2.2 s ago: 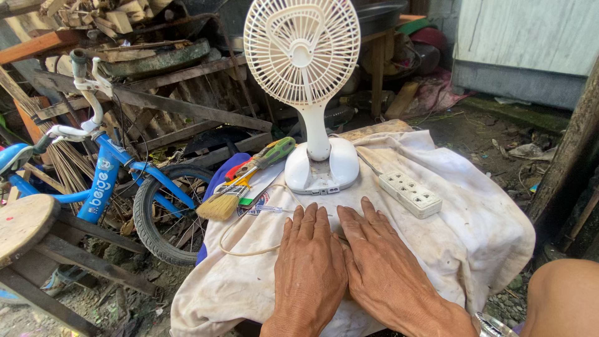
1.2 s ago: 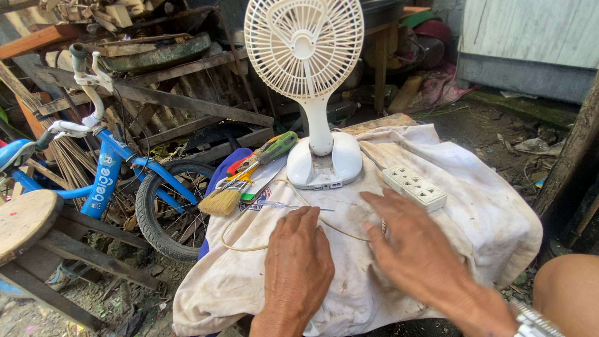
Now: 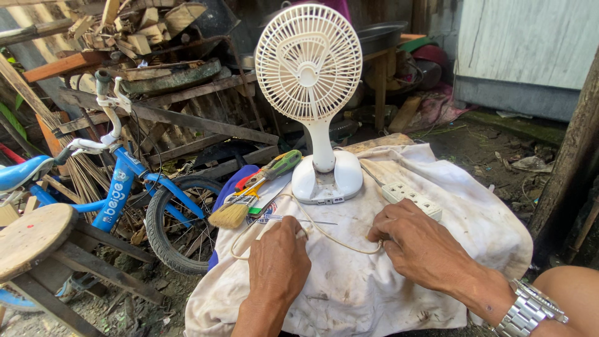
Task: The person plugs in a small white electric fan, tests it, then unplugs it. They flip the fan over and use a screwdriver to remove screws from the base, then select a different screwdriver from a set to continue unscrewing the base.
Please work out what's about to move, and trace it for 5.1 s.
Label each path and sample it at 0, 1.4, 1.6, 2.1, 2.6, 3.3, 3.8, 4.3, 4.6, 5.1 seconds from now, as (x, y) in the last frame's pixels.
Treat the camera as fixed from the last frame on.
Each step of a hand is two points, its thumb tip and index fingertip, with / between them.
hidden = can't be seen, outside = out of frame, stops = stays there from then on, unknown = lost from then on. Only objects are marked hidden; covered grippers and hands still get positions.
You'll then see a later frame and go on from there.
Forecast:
cream power cord with plug: (335, 240) (322, 269) (314, 272) (276, 243) (285, 248) (290, 257) (270, 239) (285, 248) (289, 237) (278, 229)
left hand: (304, 236)/(298, 234) (373, 158)/(372, 168) (360, 172)/(356, 184) (360, 216)/(347, 216) (365, 229)/(362, 231) (371, 219)/(365, 220) (364, 210)/(356, 214) (373, 222)/(369, 223) (370, 206)/(369, 205) (369, 194)/(363, 193)
right hand: (387, 245)/(372, 239) (378, 179)/(389, 196) (368, 208)/(380, 215) (363, 232)/(364, 233) (366, 208)/(365, 243) (375, 199)/(372, 230) (374, 207)/(371, 226) (393, 226)/(393, 240) (388, 212)/(385, 221) (402, 214)/(423, 202)

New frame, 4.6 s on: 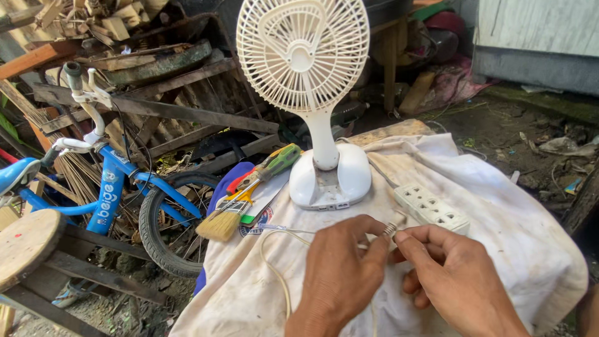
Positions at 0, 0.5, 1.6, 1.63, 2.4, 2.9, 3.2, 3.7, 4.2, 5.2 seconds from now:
cream power cord with plug: (283, 281) (267, 277) (368, 282) (368, 282) (359, 279) (367, 281) (379, 285) (354, 299) (339, 320) (358, 322)
white power strip: (430, 208) (423, 218) (433, 199) (433, 199) (426, 209) (426, 210) (431, 215) (427, 227) stops
left hand: (381, 240)/(380, 236) (379, 223)/(372, 220) (405, 209)/(397, 212) (405, 209)/(397, 212) (405, 214)/(394, 221) (409, 215)/(399, 223) (410, 221)/(403, 228) (291, 154)/(296, 150) (298, 174)/(303, 162) (316, 210)/(320, 213)
right hand: (402, 239)/(399, 247) (419, 240)/(444, 222) (425, 221)/(438, 181) (424, 221)/(437, 180) (420, 234)/(426, 189) (413, 230)/(426, 185) (415, 233)/(432, 192) (426, 274)/(435, 208) (345, 172)/(333, 194) (334, 168)/(339, 148)

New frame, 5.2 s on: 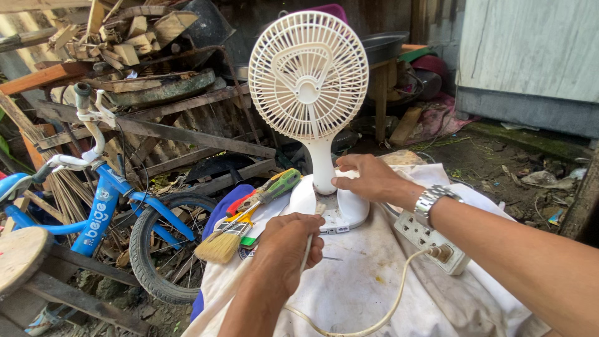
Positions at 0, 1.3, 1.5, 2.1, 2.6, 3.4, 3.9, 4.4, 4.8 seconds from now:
small white electric fan: (314, 129) (318, 116) (330, 109) (348, 99) (340, 98) (342, 117) (328, 126) stops
cream power cord with plug: (360, 333) (396, 281) (398, 285) (392, 282) (394, 286) (395, 286) (391, 288) (388, 296) (390, 308)
left hand: (319, 221)/(322, 224) (326, 238)/(323, 241) (317, 240)/(315, 243) (312, 218)/(313, 226) (314, 226)/(314, 239) (313, 239)/(316, 249) (313, 256)/(315, 261) (311, 248)/(308, 254) (310, 249)/(301, 255)
right hand: (335, 181)/(339, 163) (320, 157)/(328, 150) (327, 154)/(334, 150) (336, 142)/(343, 147) (331, 142)/(343, 147) (333, 158)/(344, 164) (326, 169)/(338, 171) (328, 169)/(337, 163) (329, 170)/(340, 166)

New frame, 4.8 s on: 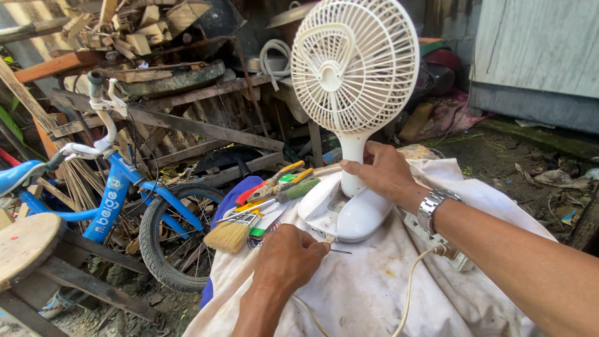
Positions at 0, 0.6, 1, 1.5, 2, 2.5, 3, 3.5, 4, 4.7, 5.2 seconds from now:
small white electric fan: (350, 122) (349, 125) (348, 126) (348, 126) (352, 120) (354, 102) (335, 147) (332, 150) (331, 154) (321, 160) (312, 158)
cream power cord with plug: (406, 309) (398, 313) (392, 322) (390, 330) (403, 323) (340, 306) (414, 303) stops
left hand: (325, 246)/(316, 251) (318, 247)/(319, 251) (324, 250)/(319, 255) (309, 224)/(301, 230) (329, 251)/(313, 266) (265, 213)/(259, 188) (310, 226)/(306, 212) (355, 282)/(336, 252) (361, 325)/(332, 254) (356, 324)/(350, 238) (370, 312)/(344, 238)
right hand: (345, 166)/(356, 162) (343, 168)/(356, 165) (385, 172)/(378, 150) (375, 185)/(374, 170) (354, 154)/(344, 143) (357, 147)/(353, 124) (334, 194)/(342, 170) (325, 207)/(341, 185) (336, 196)/(333, 186) (328, 202)/(334, 194) (326, 202)/(332, 196)

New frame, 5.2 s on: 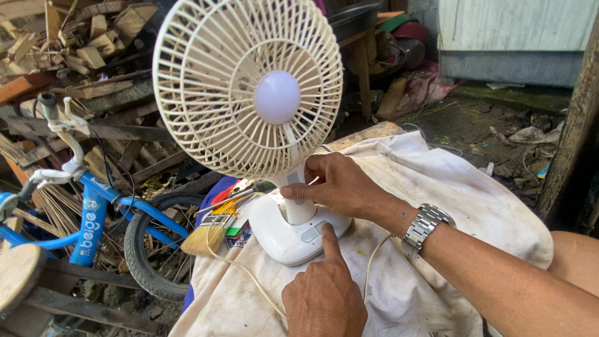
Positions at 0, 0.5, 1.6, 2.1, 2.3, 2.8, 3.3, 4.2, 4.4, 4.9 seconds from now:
left hand: (344, 294)/(315, 227) (346, 288)/(315, 224) (344, 289)/(315, 226) (348, 288)/(311, 224) (351, 299)/(310, 235) (337, 293)/(297, 238) (328, 296)/(298, 239) (325, 288)/(296, 236) (325, 286)/(298, 235) (312, 265)/(308, 237)

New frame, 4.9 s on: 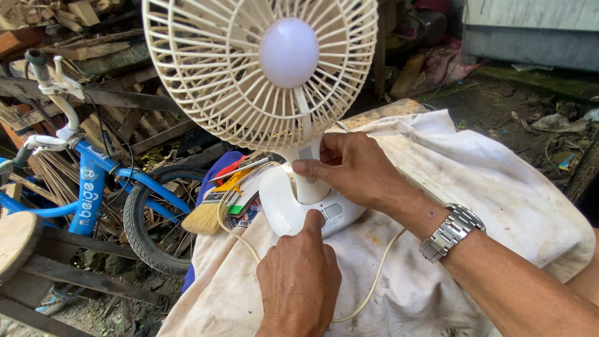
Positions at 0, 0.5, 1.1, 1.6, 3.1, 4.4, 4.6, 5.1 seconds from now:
small white electric fan: (285, 124) (288, 128) (292, 124) (291, 125) (291, 125) (392, 100) (392, 112) (440, 81)
cream power cord with plug: (372, 290) (372, 290) (372, 290) (372, 290) (209, 226) (280, 254) (283, 253) (197, 220)
left hand: (320, 251)/(317, 221) (318, 245)/(318, 218) (316, 223)/(317, 210) (396, 208)/(381, 204) (314, 208)/(312, 211) (267, 159)/(274, 167) (272, 155)/(280, 166) (216, 98)/(217, 114)
right hand: (298, 168)/(308, 164) (296, 170)/(305, 161) (311, 178)/(311, 162) (405, 151)/(408, 152) (342, 179)/(359, 150) (356, 154)/(364, 147) (357, 159)/(365, 158) (411, 97)/(407, 130)

